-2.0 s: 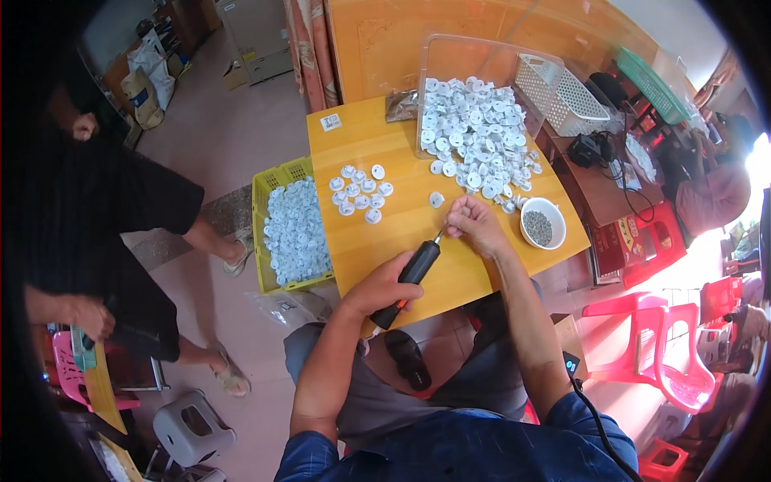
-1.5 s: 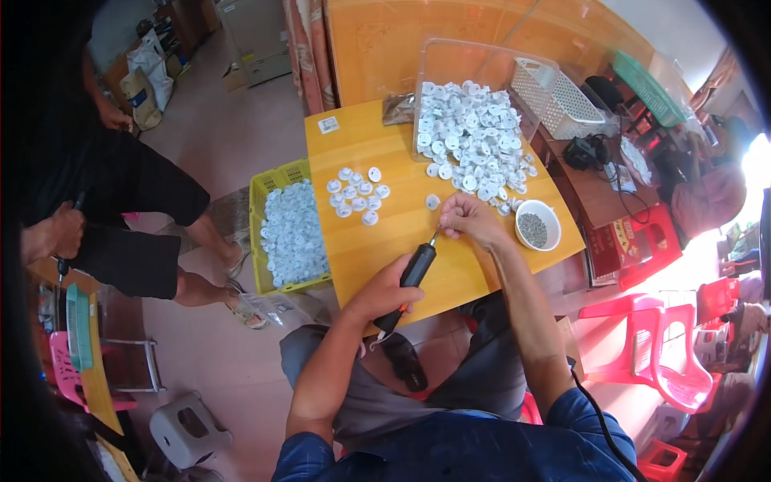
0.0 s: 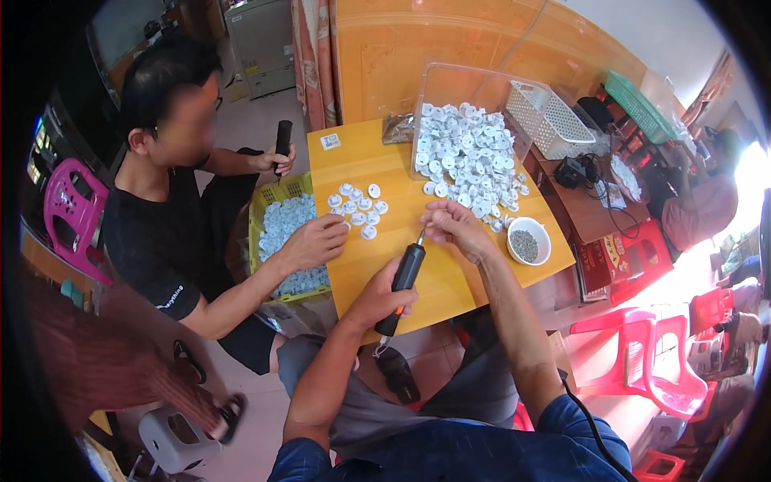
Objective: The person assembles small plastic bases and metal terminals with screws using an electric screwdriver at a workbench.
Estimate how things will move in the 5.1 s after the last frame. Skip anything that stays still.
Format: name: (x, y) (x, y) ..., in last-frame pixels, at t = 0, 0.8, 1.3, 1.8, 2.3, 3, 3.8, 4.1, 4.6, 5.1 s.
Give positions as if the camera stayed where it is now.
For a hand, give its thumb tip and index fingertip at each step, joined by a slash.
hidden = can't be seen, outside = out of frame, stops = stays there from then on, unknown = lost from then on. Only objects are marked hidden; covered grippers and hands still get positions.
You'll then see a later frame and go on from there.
white round plastic base: hidden (439, 219) (435, 223) (435, 222) (436, 222) (435, 224) (433, 226) (434, 221) (453, 232) (453, 232)
left hand: (418, 297)/(418, 261) (413, 287)/(407, 255) (417, 289)/(412, 256) (418, 288)/(414, 254) (419, 288)/(414, 254) (417, 289)/(413, 257) (418, 287)/(415, 259) (416, 288)/(414, 260) (417, 296)/(414, 269) (422, 298)/(424, 276)
right hand: (431, 218)/(429, 212) (431, 221)/(434, 217) (430, 224)/(432, 217) (430, 225)/(431, 216) (430, 225)/(431, 216) (429, 226)/(430, 218) (428, 228)/(428, 220) (430, 224)/(430, 217) (490, 225)/(491, 217) (519, 240)/(520, 238)

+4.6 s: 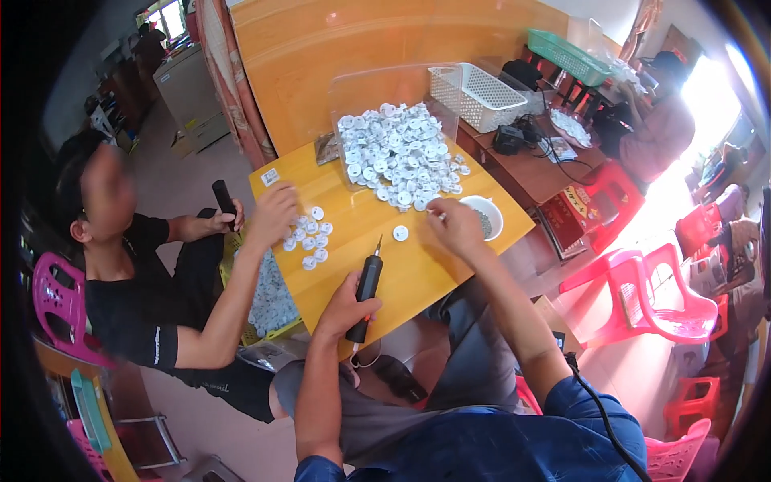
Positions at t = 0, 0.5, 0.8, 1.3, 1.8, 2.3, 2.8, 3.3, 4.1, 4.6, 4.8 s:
left hand: (380, 303)/(373, 277) (385, 303)/(383, 282) (384, 303)/(382, 281) (386, 310)/(385, 289) (386, 310)/(387, 289) (390, 309)/(394, 293) (388, 303)/(387, 276) stops
right hand: (433, 216)/(433, 208) (472, 221)/(473, 219) (472, 204)/(476, 204) (400, 234)/(412, 234) (403, 236)/(407, 233) (403, 235)/(407, 231) (396, 233)/(393, 222) (402, 234)/(403, 222) (398, 229)/(398, 221) stops

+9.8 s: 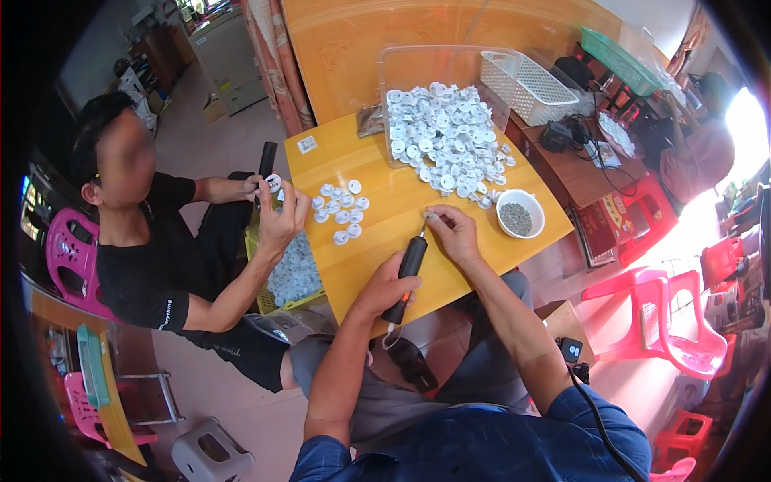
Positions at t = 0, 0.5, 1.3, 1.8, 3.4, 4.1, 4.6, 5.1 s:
black electric screwdriver: (408, 275) (409, 274) (410, 272) (412, 271) (358, 259) (369, 259) (370, 260) (377, 263)
right hand: (430, 220)/(428, 211) (432, 217)/(431, 210) (432, 217)/(431, 209) (435, 214)/(434, 207) (432, 195)/(430, 187) (405, 194)/(406, 187) (400, 193)/(410, 189) (413, 200)/(419, 197)

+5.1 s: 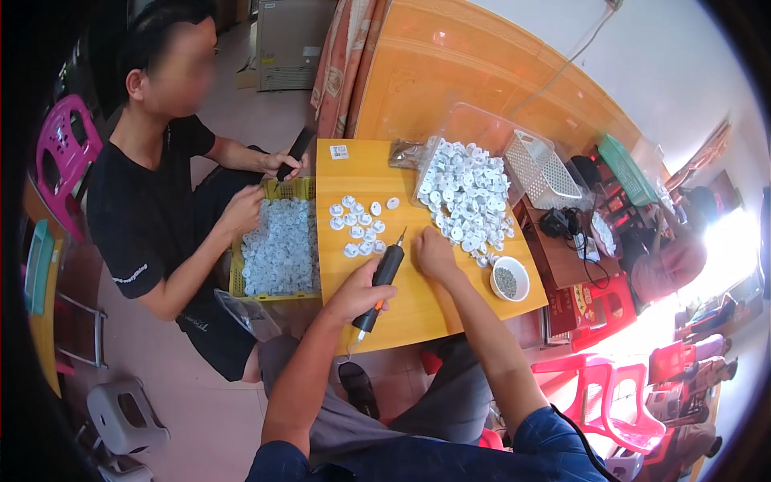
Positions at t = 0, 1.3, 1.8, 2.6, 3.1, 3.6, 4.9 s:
black electric screwdriver: (381, 283) (398, 306) (394, 308) (396, 298) (393, 296) (394, 299) (397, 301)
white round plastic base: hidden hidden hidden hidden (445, 232) (445, 240) (436, 255)
left hand: (398, 290)/(397, 266) (413, 316)/(412, 295) (407, 317)/(408, 296) (409, 308)/(411, 284) (406, 306)/(408, 282) (407, 308)/(410, 282) (412, 311)/(411, 286)
right hand: (419, 239)/(425, 238) (436, 256)/(436, 251) (433, 258)/(434, 254) (457, 242)/(455, 243) (444, 235)/(452, 240) (452, 242)/(450, 235) (433, 251)/(433, 247)

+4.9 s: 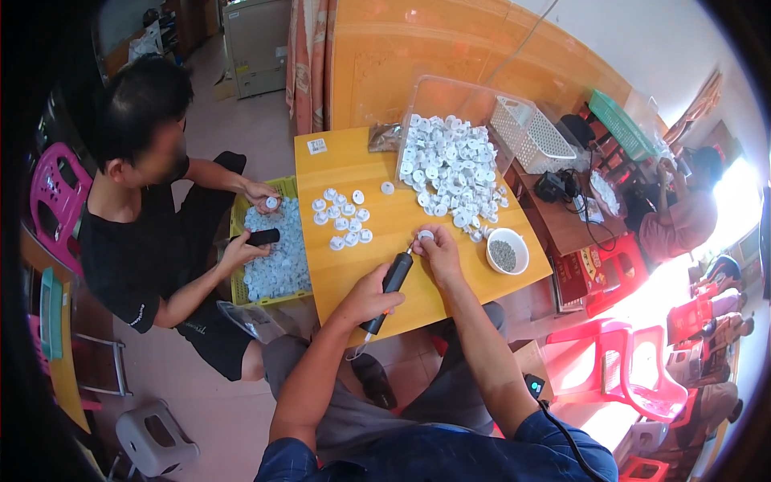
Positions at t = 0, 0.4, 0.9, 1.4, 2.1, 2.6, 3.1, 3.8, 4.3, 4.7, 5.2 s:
right hand: (422, 233)/(422, 229) (419, 234)/(417, 228) (418, 236)/(417, 228) (418, 238)/(416, 229) (415, 239)/(413, 229) (417, 239)/(416, 229) (415, 237)/(413, 229) (441, 236)/(442, 223) (494, 252)/(498, 249) (497, 246)/(498, 245) (485, 235)/(483, 239)

